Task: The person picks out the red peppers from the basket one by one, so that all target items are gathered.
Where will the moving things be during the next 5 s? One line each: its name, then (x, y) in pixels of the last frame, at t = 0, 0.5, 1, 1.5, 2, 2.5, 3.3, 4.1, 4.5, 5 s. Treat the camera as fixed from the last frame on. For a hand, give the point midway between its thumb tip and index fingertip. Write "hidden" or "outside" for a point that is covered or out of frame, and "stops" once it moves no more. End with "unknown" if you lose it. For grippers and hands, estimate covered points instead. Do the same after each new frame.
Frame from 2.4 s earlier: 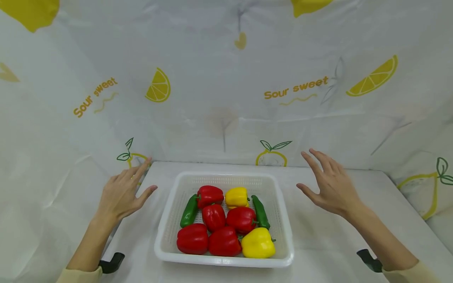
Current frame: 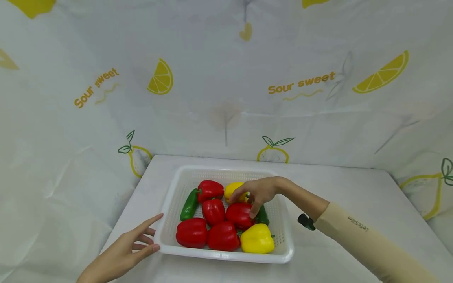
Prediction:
red bell pepper: (240, 215) (240, 215) (240, 214) (241, 214) (243, 207) (255, 195) (283, 178) (299, 171) (304, 170) (306, 173)
right hand: (244, 212) (244, 214) (245, 213) (245, 214) (247, 208) (261, 194) (291, 174) (310, 167) (315, 165) (317, 166)

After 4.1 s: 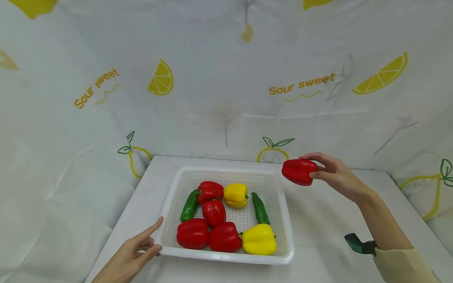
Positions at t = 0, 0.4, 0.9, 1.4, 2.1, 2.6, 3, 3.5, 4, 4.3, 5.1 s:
red bell pepper: (299, 171) (305, 171) (306, 174) (309, 175) (310, 175) (310, 181) (305, 187) stops
right hand: (311, 168) (316, 166) (317, 167) (316, 171) (319, 170) (317, 174) (311, 181) (308, 182) (310, 180) (312, 176) (294, 164)

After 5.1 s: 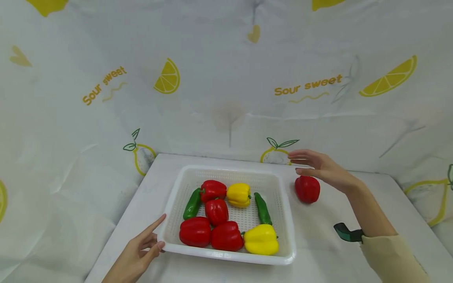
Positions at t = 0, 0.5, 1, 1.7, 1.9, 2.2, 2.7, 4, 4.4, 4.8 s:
right hand: (298, 165) (272, 163) (243, 169) (219, 198) (218, 206) (220, 210) (221, 212) (220, 214) stops

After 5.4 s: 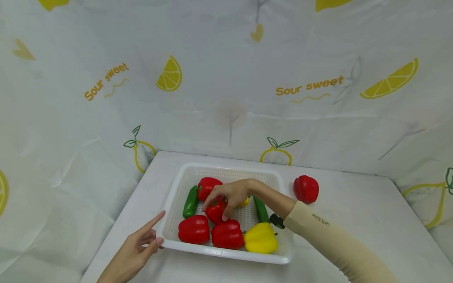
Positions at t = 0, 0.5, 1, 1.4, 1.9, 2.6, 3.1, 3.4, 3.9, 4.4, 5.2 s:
red bell pepper: (217, 210) (220, 208) (229, 196) (244, 185) (279, 183) (317, 178) (330, 179) (335, 180) (333, 185) (329, 189) (326, 190)
right hand: (218, 217) (220, 214) (228, 196) (248, 180) (286, 178) (328, 171) (339, 172) (341, 177) (336, 184) (330, 187) (330, 184)

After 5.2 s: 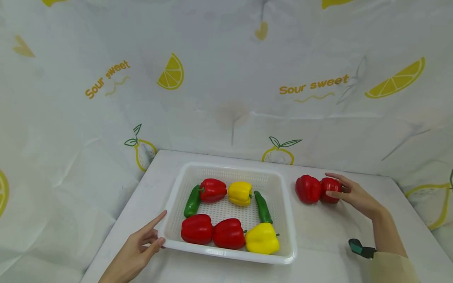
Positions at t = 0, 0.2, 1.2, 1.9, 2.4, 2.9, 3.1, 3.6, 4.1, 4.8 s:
red bell pepper: (213, 190) (213, 190) (213, 190) (213, 190) (213, 190) (213, 190) (213, 191) (213, 199) (216, 205) (220, 185)
right hand: (332, 184) (335, 183) (310, 164) (251, 162) (226, 174) (214, 185) (213, 189) (212, 196) (211, 204) (215, 181)

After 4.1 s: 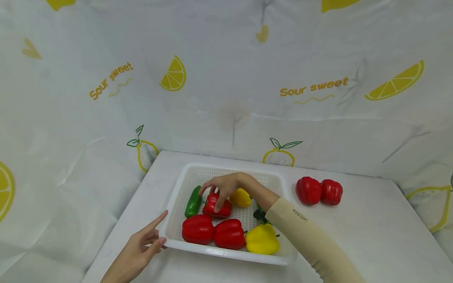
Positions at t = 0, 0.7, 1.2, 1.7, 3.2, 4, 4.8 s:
red bell pepper: (217, 205) (221, 185) (233, 169) (251, 167) (358, 171) (359, 190) (353, 195)
right hand: (212, 204) (216, 181) (231, 167) (251, 162) (361, 169) (360, 185) (355, 189)

